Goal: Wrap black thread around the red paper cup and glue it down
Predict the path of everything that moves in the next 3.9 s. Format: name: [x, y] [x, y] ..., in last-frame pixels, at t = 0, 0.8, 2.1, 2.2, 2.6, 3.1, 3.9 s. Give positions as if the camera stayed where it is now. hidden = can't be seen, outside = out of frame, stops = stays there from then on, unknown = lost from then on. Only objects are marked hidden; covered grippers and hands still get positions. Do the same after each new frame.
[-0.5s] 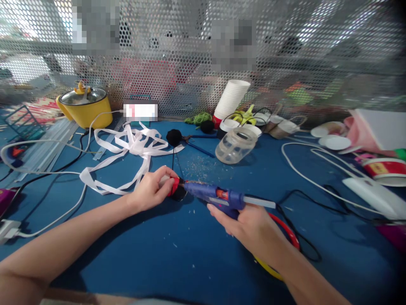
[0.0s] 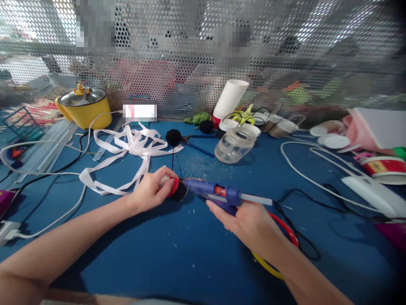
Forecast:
blue hot glue gun: [217, 193] [217, 188] [215, 200] [215, 197] [215, 187] [213, 203] [215, 198]

